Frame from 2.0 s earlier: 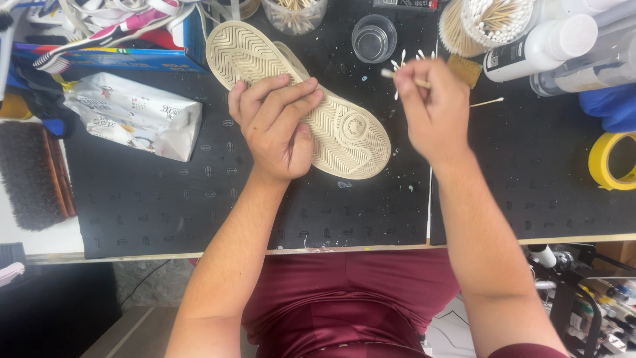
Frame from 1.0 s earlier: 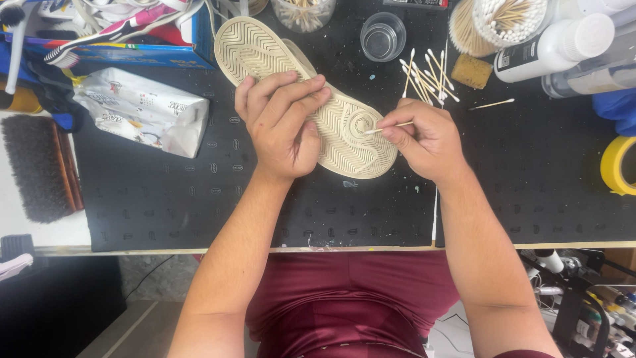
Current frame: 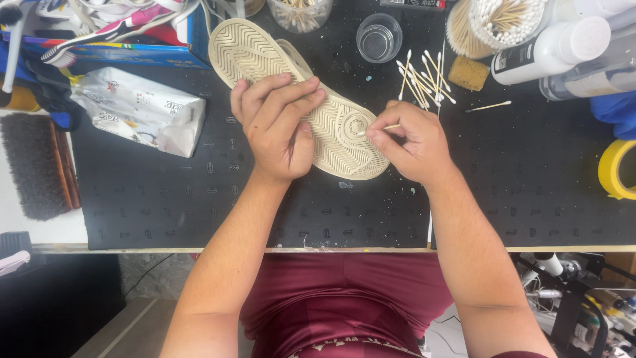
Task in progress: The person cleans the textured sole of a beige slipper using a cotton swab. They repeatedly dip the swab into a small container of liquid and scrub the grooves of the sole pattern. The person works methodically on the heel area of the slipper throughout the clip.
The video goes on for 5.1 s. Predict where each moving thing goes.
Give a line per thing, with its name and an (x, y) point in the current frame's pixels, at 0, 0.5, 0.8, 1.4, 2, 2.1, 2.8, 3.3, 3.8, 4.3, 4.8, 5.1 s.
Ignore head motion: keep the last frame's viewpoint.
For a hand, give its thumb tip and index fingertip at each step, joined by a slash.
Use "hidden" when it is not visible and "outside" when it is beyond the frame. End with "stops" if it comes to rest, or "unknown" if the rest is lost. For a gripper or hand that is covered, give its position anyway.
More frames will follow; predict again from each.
wooden cotton swab: (384, 128) (382, 132) (388, 126) (383, 123) (381, 119) (387, 118) (386, 114) (385, 121) (389, 123) (414, 71) (407, 44) (418, 52)
right hand: (371, 132)/(375, 129) (373, 135)/(379, 132) (374, 130)/(379, 129) (371, 127)/(378, 126) (369, 120)/(378, 121) (375, 117)/(384, 118) (372, 114)/(382, 115) (374, 120)/(382, 121) (375, 127)/(381, 121) (404, 85)/(401, 67) (403, 45)/(408, 44) (426, 57)/(432, 55)

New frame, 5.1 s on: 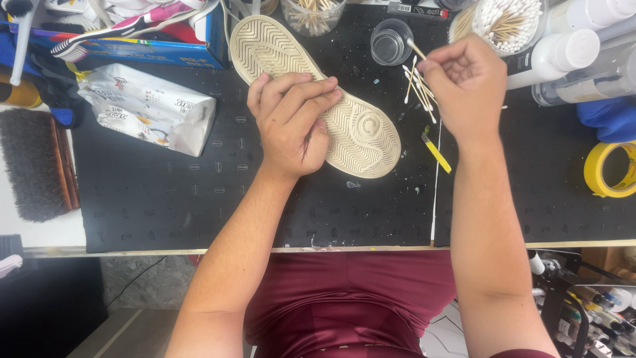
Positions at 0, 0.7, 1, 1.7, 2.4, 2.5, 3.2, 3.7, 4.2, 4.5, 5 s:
wooden cotton swab: (421, 55) (393, 132) (390, 132) (388, 131) (391, 117) (392, 119) (390, 128) (391, 118) (389, 118) (388, 115) (398, 112)
right hand: (429, 60)/(435, 58) (384, 135)/(389, 129) (383, 135)/(385, 130) (381, 134)/(386, 128) (376, 122)/(386, 118) (378, 124)/(387, 120) (378, 133)/(386, 129) (378, 122)/(387, 120) (376, 118)/(384, 118) (374, 115)/(384, 115) (390, 109)/(395, 109)

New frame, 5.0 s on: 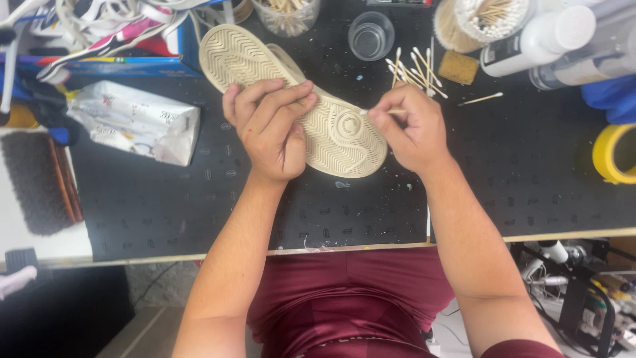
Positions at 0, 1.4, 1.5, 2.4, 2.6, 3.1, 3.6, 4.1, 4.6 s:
wooden cotton swab: (384, 112) (378, 129) (372, 130) (372, 133) (377, 131) (378, 129) (376, 122) (378, 124) (374, 118)
left hand: (296, 127)/(311, 101) (297, 129)/(312, 105) (297, 129)/(312, 105) (296, 129)/(310, 105) (295, 130)/(309, 104) (295, 129)/(309, 105) (295, 131)/(309, 105) (306, 137)/(321, 112) (477, 305)/(516, 292)
right hand: (374, 110)/(380, 109) (367, 134)/(376, 130) (365, 135)/(373, 131) (362, 139)/(373, 132) (363, 136)/(374, 131) (362, 135)/(375, 129) (363, 125)/(376, 124) (368, 126)/(376, 125) (367, 122)/(374, 118)

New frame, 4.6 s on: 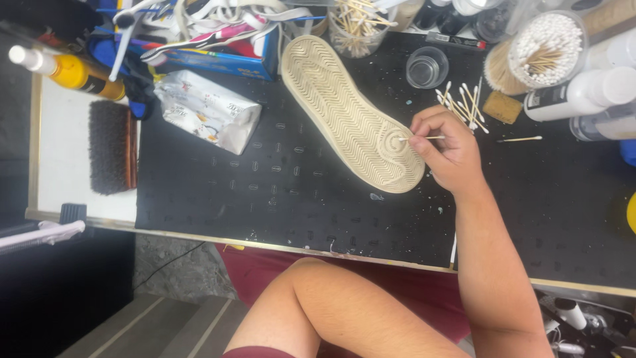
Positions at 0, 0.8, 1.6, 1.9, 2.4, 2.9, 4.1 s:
white wireless earbud: hidden (318, 114) (217, 83) stops
left hand: (518, 313)/(560, 302) (302, 124)/(295, 119) (213, 82)/(206, 72) (360, 110)/(364, 92) (367, 119)/(374, 109) (361, 122)/(370, 109) (355, 127)/(368, 116)

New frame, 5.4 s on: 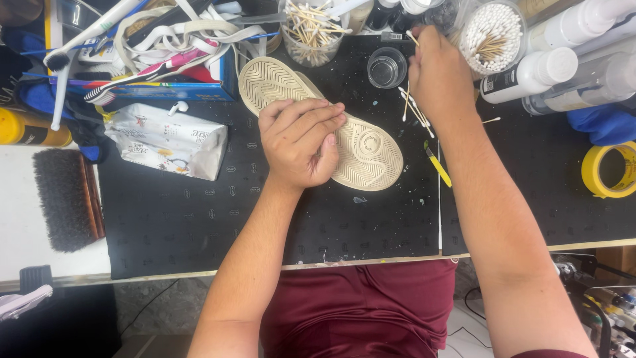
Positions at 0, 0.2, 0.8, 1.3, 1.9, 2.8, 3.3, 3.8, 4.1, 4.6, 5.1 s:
wooden cotton swab: (415, 41) (417, 38) (547, 164) (567, 145) (498, 117) (389, 74) (398, 142) (394, 140) (393, 140) (391, 140) (391, 134)
slim black and grey marker-like case: (401, 38) (406, 47) (515, 155) (552, 136) stops
right hand: (415, 62)/(419, 40) (414, 58)/(426, 49) (507, 161)/(522, 165) (539, 147)/(555, 152) (543, 139)/(548, 157) (391, 76)/(390, 70) (395, 145)/(389, 140) (386, 145)/(386, 137) (385, 145)/(388, 141) (384, 143)/(386, 140) (381, 137)/(381, 134)

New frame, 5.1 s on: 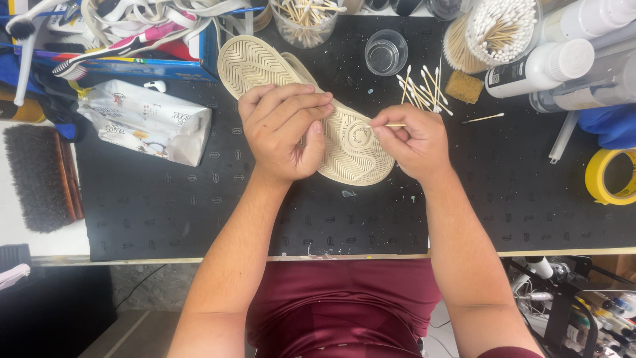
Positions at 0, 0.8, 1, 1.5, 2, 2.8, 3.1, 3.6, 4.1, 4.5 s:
wooden cotton swab: (389, 125) (376, 140) (387, 136) (385, 131) (373, 145) (374, 145) (376, 143) (384, 137) (423, 75) (402, 55)
right hand: (377, 128)/(377, 124) (378, 141)/(375, 136) (377, 138)/(374, 133) (377, 136)/(374, 131) (378, 146)/(372, 139) (375, 144)/(373, 139) (375, 142)/(375, 138) (381, 138)/(379, 133) (417, 69)/(422, 74) (395, 49)/(406, 52)

